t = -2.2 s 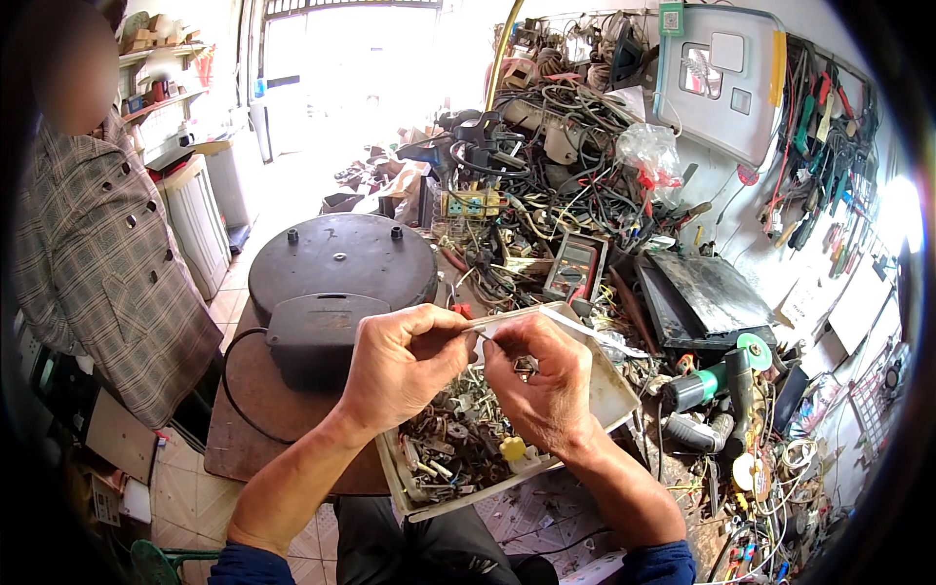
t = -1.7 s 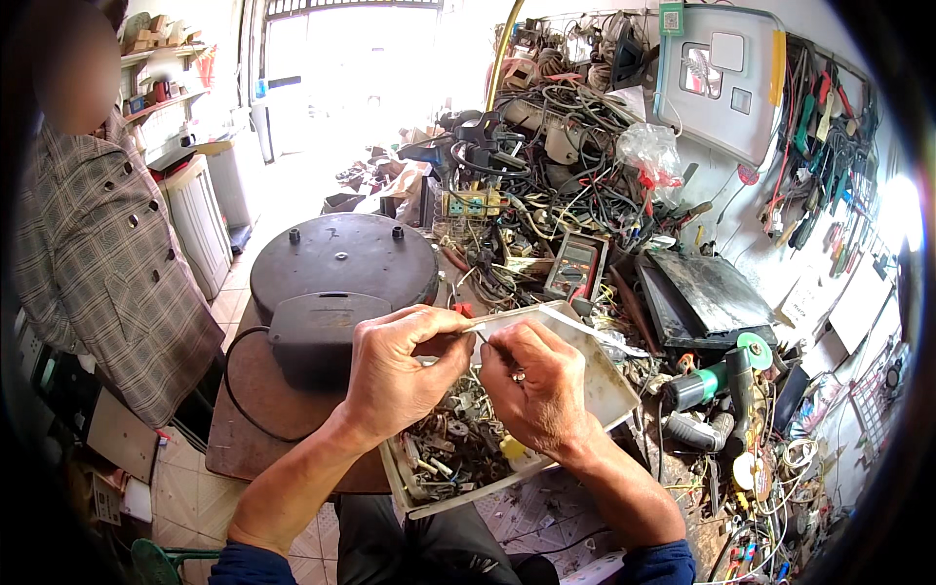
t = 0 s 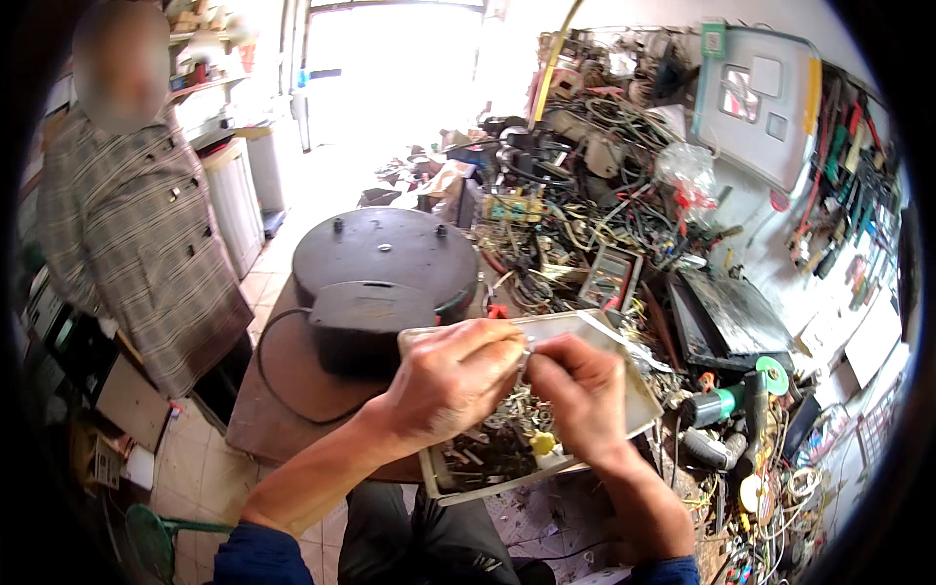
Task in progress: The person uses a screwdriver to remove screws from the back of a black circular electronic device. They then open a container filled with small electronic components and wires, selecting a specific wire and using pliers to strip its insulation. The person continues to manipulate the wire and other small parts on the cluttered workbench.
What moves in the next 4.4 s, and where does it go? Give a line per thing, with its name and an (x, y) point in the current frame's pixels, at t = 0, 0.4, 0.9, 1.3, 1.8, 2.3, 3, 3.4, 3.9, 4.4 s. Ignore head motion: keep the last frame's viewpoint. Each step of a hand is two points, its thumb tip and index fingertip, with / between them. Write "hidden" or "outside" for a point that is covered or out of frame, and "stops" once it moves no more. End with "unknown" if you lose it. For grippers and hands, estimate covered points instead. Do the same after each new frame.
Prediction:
short wire piece with white sleeve: (525, 352) (498, 426) (467, 457) (459, 465) (440, 481) (425, 489) (431, 492) (430, 505) (428, 514) (429, 515)
left hand: (510, 362)/(520, 342) (477, 443)/(484, 426) (442, 476)/(446, 457) (440, 477)/(441, 467) (433, 490)/(425, 475) (421, 490)/(413, 476) (428, 493)/(412, 484) (429, 507)/(414, 499) (430, 524)/(416, 507) (428, 523)/(415, 509)
right hand: (535, 361)/(528, 366) (520, 436)/(515, 430) (474, 472)/(478, 462) (461, 484)/(452, 484) (444, 502)/(459, 490) (452, 502)/(457, 490) (451, 525)/(459, 496) (438, 513)/(460, 498) (434, 516)/(458, 503) (437, 517)/(452, 511)

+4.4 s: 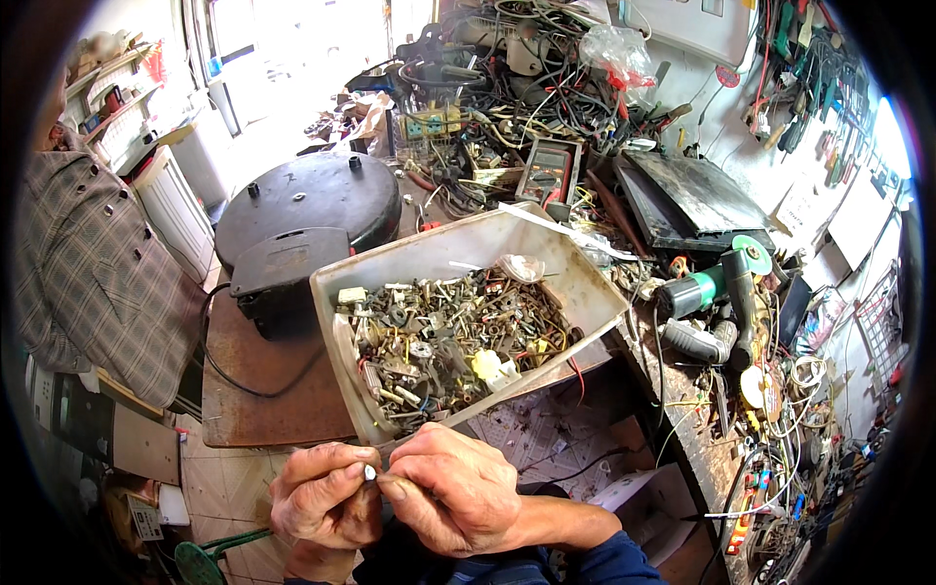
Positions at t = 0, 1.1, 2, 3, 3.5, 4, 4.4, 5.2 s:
white plastic bin of small parts: (461, 322) (461, 322) (461, 322) (461, 322) (470, 321) (488, 310) stops
short wire piece with white sleeve: (370, 472) (377, 483) hidden (238, 289) (366, 389) (355, 378) (305, 383) hidden
left hand: (377, 481)/(356, 468) (379, 475)/(353, 471) (430, 287)/(418, 288) (242, 305)/(245, 291) (379, 393)/(375, 374) (345, 389)/(344, 382) (298, 391)/(294, 385) (276, 391)/(274, 382)
right hand: (375, 474)/(388, 464) (400, 473)/(407, 478) (594, 401)/(592, 398) (578, 395)/(585, 389) (607, 267)/(593, 282) (674, 318)/(649, 308) (336, 413)/(330, 399) (331, 390)/(344, 378)

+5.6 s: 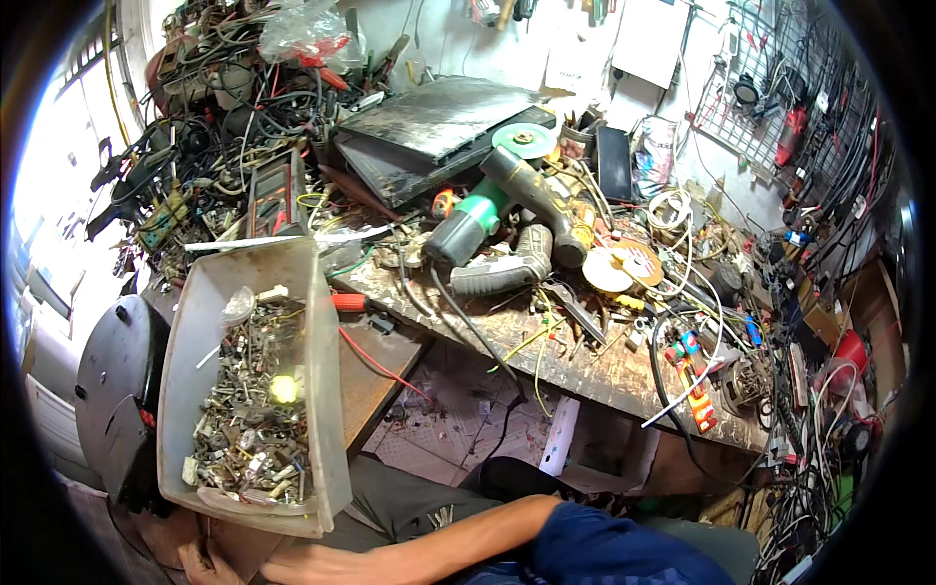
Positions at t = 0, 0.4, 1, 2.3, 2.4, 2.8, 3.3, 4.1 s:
short wire piece with white sleeve: hidden hidden hidden hidden hidden (205, 533) (219, 548) (211, 542)
thin metal hand tool: hidden hidden hidden hidden hidden (363, 569) (240, 542) (230, 552)
left hand: (208, 543)/(200, 539) (207, 546)/(193, 539) (213, 548)/(199, 540) (205, 554)/(197, 548) (208, 568)/(198, 562) (208, 545)/(208, 545) (208, 544)/(201, 540) (216, 552)/(210, 547)
right hand: outside (515, 319)/(514, 311) (570, 300)/(562, 283) (641, 229)/(647, 213) (679, 292)/(666, 254) outside/(357, 560) (276, 552)/(253, 541) (276, 561)/(239, 551)

